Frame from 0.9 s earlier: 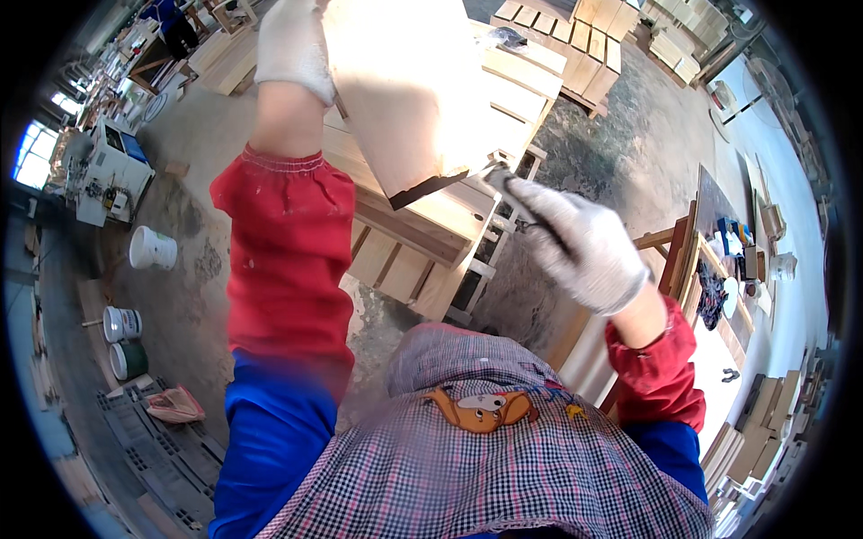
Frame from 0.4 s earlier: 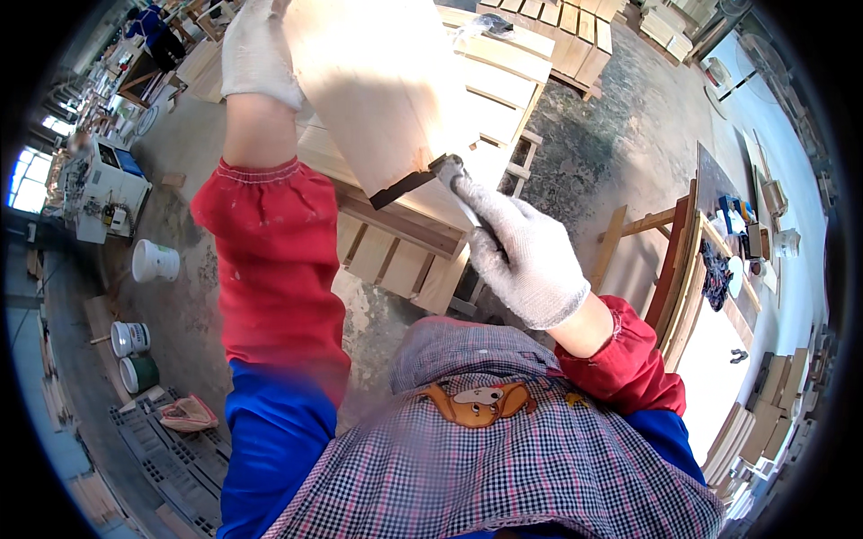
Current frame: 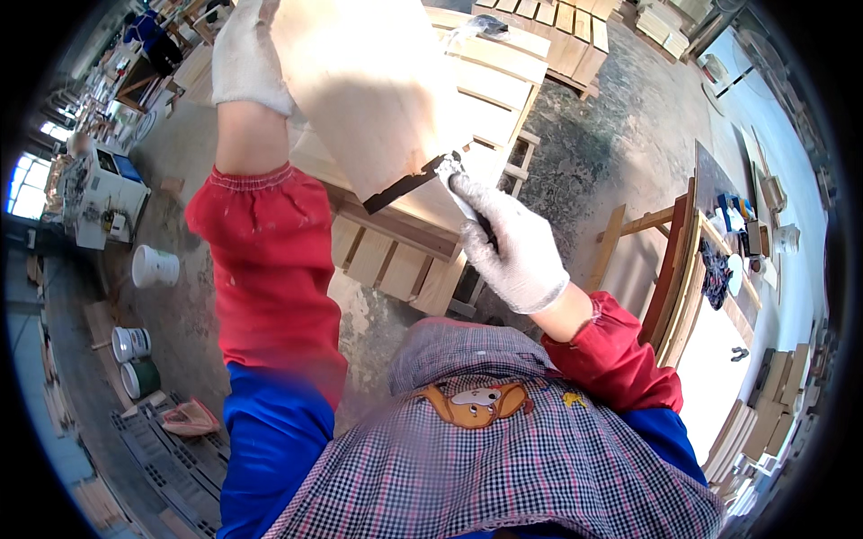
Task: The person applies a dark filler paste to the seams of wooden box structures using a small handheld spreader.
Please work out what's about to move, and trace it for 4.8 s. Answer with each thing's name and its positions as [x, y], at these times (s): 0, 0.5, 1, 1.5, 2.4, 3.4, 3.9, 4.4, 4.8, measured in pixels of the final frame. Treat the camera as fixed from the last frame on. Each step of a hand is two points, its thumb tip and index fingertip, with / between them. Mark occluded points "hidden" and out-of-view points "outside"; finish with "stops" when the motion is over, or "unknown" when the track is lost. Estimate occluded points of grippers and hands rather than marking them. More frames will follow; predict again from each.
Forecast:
light wooden drawer box: [364, 81] [361, 76] [364, 77] [368, 82] [364, 80] [359, 78] [361, 78] [362, 72] [335, 34]
small handheld putty spreader: [467, 199] [486, 195] [449, 215] [420, 230] [535, 175] [498, 180] [495, 184] [515, 183] [548, 178]
left hand: outside outside outside outside outside outside outside outside [305, 27]/[330, 24]
right hand: [473, 226]/[459, 177] [492, 224]/[482, 179] [465, 246]/[444, 196] [441, 261]/[418, 218] [563, 195]/[533, 156] [525, 215]/[501, 174] [522, 214]/[501, 175] [539, 205]/[513, 164] [555, 202]/[529, 164]

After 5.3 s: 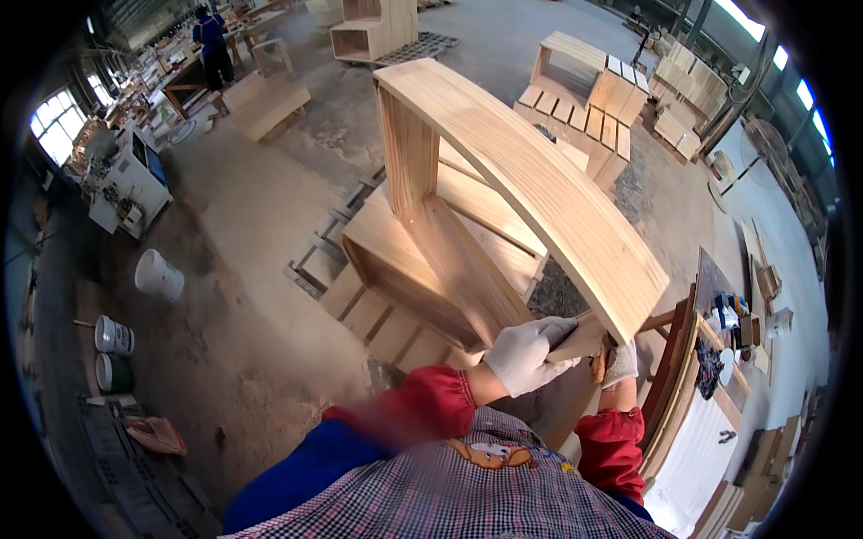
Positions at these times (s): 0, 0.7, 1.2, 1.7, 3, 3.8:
light wooden drawer box: [506, 202] [514, 227] [674, 293] [712, 269] [632, 113] [571, 88]
small handheld putty spreader: [600, 361] [595, 390] [611, 430] [631, 430] [678, 210] [649, 154]
left hand: [574, 356]/[572, 325] [484, 182]/[460, 131] [660, 316]/[664, 266] [718, 213]/[719, 206] [667, 137]/[662, 136] [564, 78]/[559, 81]
right hand: [610, 323]/[610, 308] [608, 371]/[607, 363] [620, 414]/[620, 411] [646, 411]/[643, 403] [675, 202]/[675, 204] [649, 148]/[648, 150]

